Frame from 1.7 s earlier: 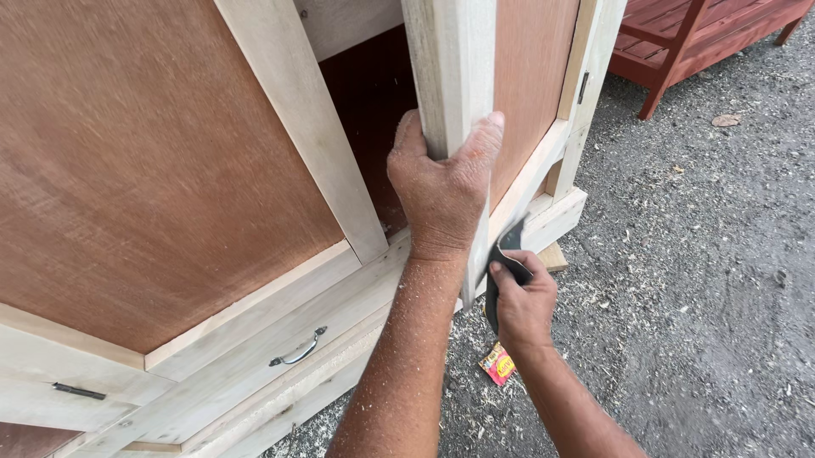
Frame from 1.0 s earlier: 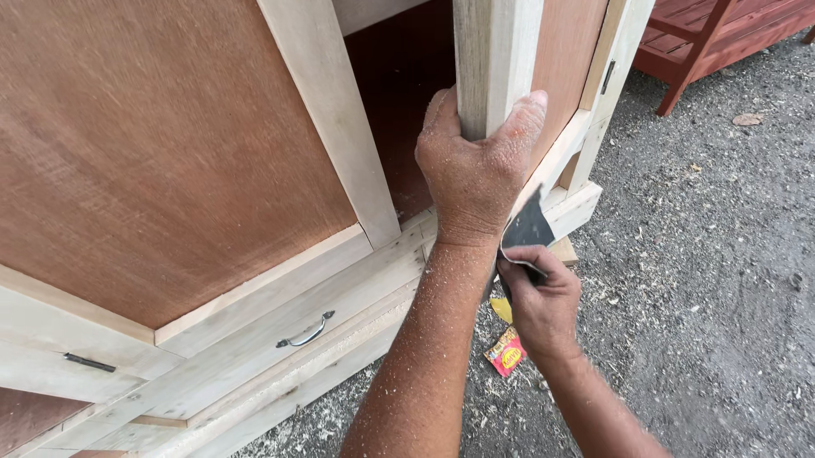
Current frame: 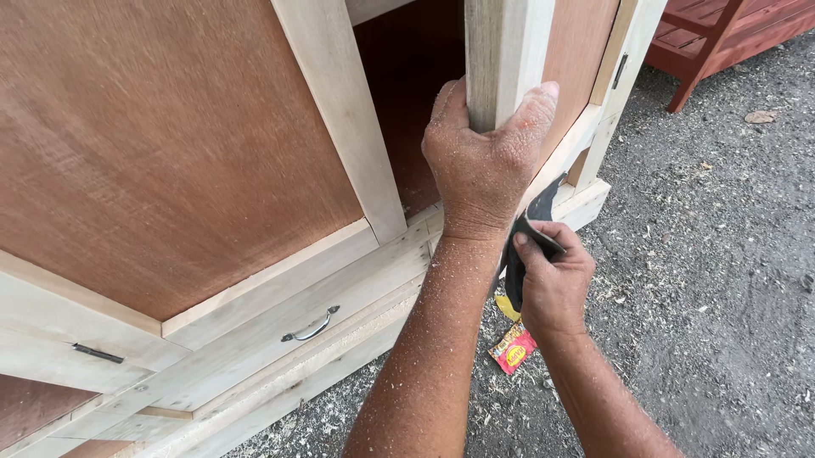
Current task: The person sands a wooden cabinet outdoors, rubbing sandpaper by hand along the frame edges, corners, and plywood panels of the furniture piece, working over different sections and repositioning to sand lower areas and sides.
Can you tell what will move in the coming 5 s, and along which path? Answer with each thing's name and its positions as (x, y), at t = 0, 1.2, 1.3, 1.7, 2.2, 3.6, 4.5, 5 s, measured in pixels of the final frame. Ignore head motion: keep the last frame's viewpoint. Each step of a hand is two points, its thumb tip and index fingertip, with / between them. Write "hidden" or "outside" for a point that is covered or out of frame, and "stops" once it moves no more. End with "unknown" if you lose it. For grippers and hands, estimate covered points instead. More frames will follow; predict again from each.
right hand: (520, 238)/(521, 230) (512, 242)/(515, 234) (516, 243)/(518, 235) (523, 236)/(526, 228) (525, 229)/(531, 219) (520, 250)/(521, 244) (515, 259)/(517, 252) (517, 260)/(519, 252)

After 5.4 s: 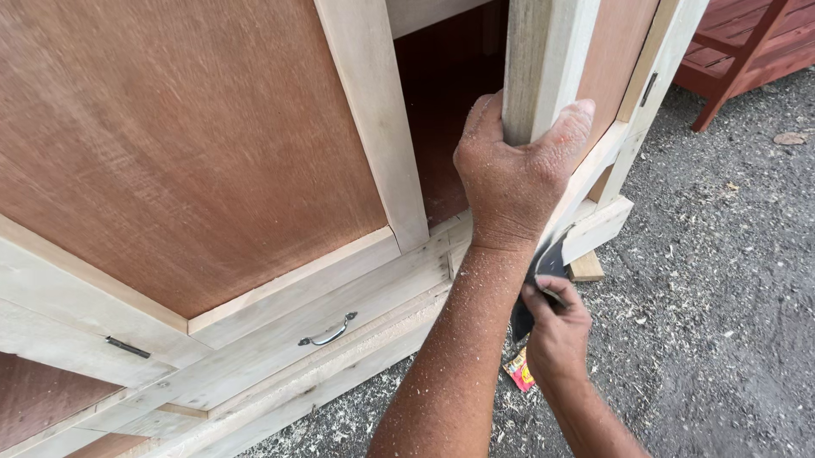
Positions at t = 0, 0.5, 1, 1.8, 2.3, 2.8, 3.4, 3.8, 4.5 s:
left hand: (584, 107)/(547, 102) (572, 140)/(539, 134) (565, 163)/(532, 156) (562, 160)/(532, 152) (563, 160)/(533, 154) (567, 161)/(536, 156) (563, 160)/(534, 156) (563, 158)/(534, 153) (572, 161)/(542, 154)
right hand: (531, 285)/(535, 279) (535, 289)/(543, 283) (534, 287)/(543, 281) (524, 290)/(530, 285) (528, 289)/(531, 285) (538, 283)/(544, 280) (535, 283)/(540, 277) (524, 289)/(524, 286) (547, 278)/(542, 268)

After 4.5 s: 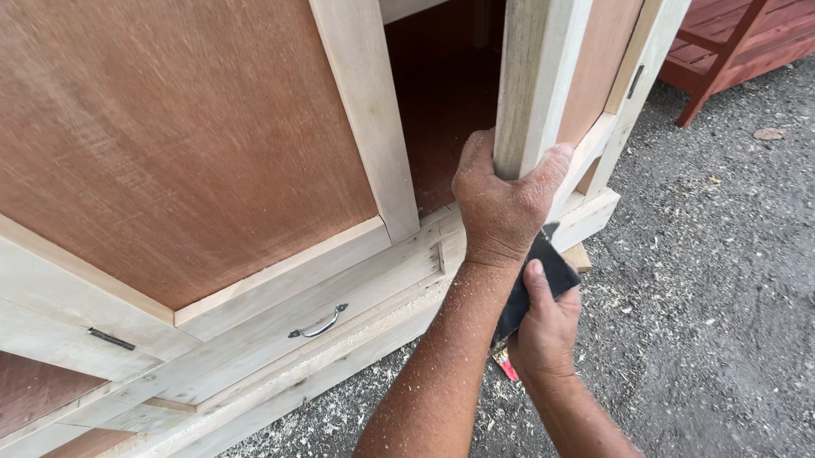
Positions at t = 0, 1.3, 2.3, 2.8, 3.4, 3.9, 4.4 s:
black sandpaper sheet: (535, 277) (535, 276) (531, 266) (529, 286) (550, 268) (530, 268) (533, 257)
right hand: (536, 268)/(532, 257) (530, 258)/(523, 251) (526, 253)/(529, 241) (520, 271)/(531, 268) (538, 269)/(544, 255) (522, 274)/(528, 276) (525, 272)/(531, 278)

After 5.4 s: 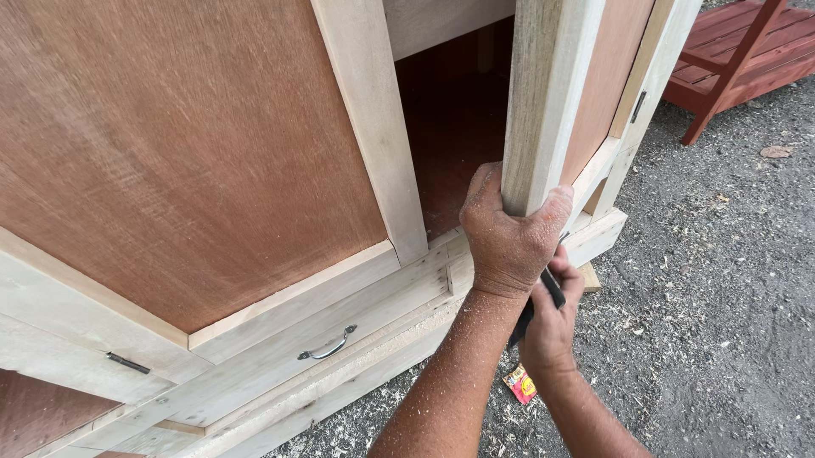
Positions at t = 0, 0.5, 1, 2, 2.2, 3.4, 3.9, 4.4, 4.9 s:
black sandpaper sheet: (542, 290) (554, 253) (570, 209) (562, 222) (560, 215) (409, 186) (474, 251) (501, 270) (453, 231)
wood-framed plywood cabinet door: (585, 112) (579, 101) (577, 88) (596, 67) (587, 75) (584, 80) (599, 69) (626, 41) (609, 46)
left hand: (561, 190)/(535, 178) (542, 186)/(518, 174) (532, 188)/(511, 177) (546, 192)/(521, 184) (536, 186)/(514, 183) (411, 206)/(453, 178) (486, 258)/(468, 243) (515, 280)/(495, 239) (474, 246)/(452, 212)
right hand: (537, 278)/(554, 256) (557, 227)/(565, 213) (570, 199)/(580, 181) (557, 218)/(567, 198) (548, 221)/(554, 199) (433, 235)/(411, 201) (435, 202)/(432, 151) (516, 94)/outside (455, 95)/outside

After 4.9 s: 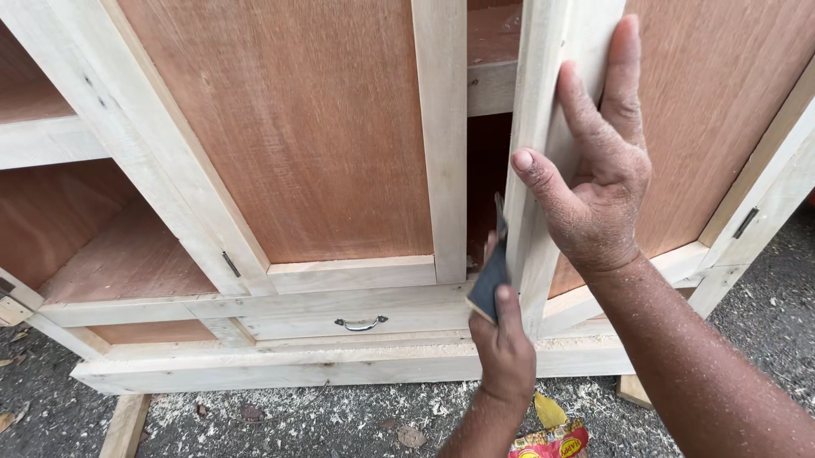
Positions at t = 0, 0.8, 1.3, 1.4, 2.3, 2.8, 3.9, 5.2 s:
black sandpaper sheet: (492, 274) (461, 311) (463, 277) (469, 257) (472, 241) (469, 253) (472, 187) (472, 169)
wood-framed plywood cabinet door: (669, 153) (678, 124) (691, 83) (680, 91) outside stops
left hand: (502, 293)/(499, 257) (469, 314)/(483, 314) (479, 284)/(458, 262) (489, 278)/(466, 250) (507, 252)/(494, 209) (503, 265)/(497, 222) (512, 210)/(504, 161) (517, 191)/(497, 144)
right hand: (510, 155)/(555, 77) (488, 158)/(507, 101) (544, 137)/(534, 92) (556, 126)/(551, 72) (569, 81)/(538, 56) (579, 72)/(541, 56) (619, 78)/(605, 52) (615, 71)/(589, 50)

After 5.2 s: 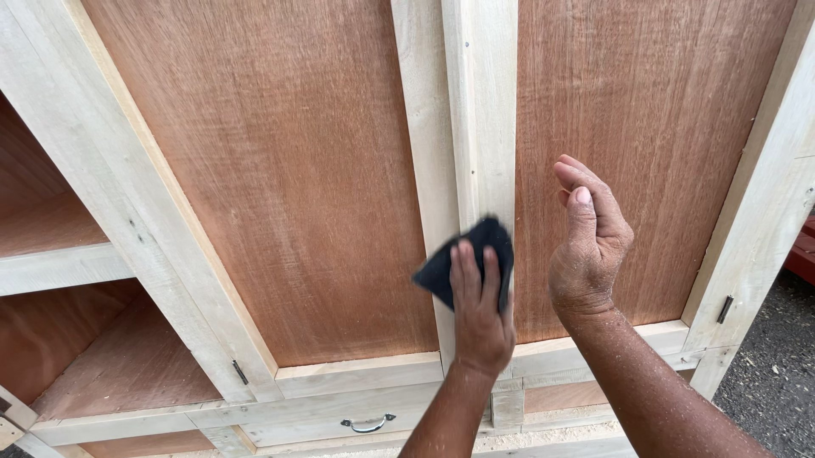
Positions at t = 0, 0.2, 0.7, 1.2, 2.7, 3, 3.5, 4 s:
black sandpaper sheet: (469, 263) (464, 229) (453, 156) (447, 78) (459, 220) (459, 176) (448, 119) (460, 230)
left hand: (512, 281)/(490, 243) (508, 248)/(489, 209) (499, 176)/(473, 120) (492, 90)/(467, 19) (498, 228)/(481, 187) (506, 195)/(475, 147) (488, 146)/(477, 90) (501, 245)/(482, 208)
right hand: (585, 189)/(561, 170) (587, 187)/(563, 167) (598, 172)/(575, 154) (590, 171)/(563, 154) (626, 149)/(576, 133) (610, 151)/(561, 139) (617, 152)/(569, 142) (630, 174)/(582, 163)

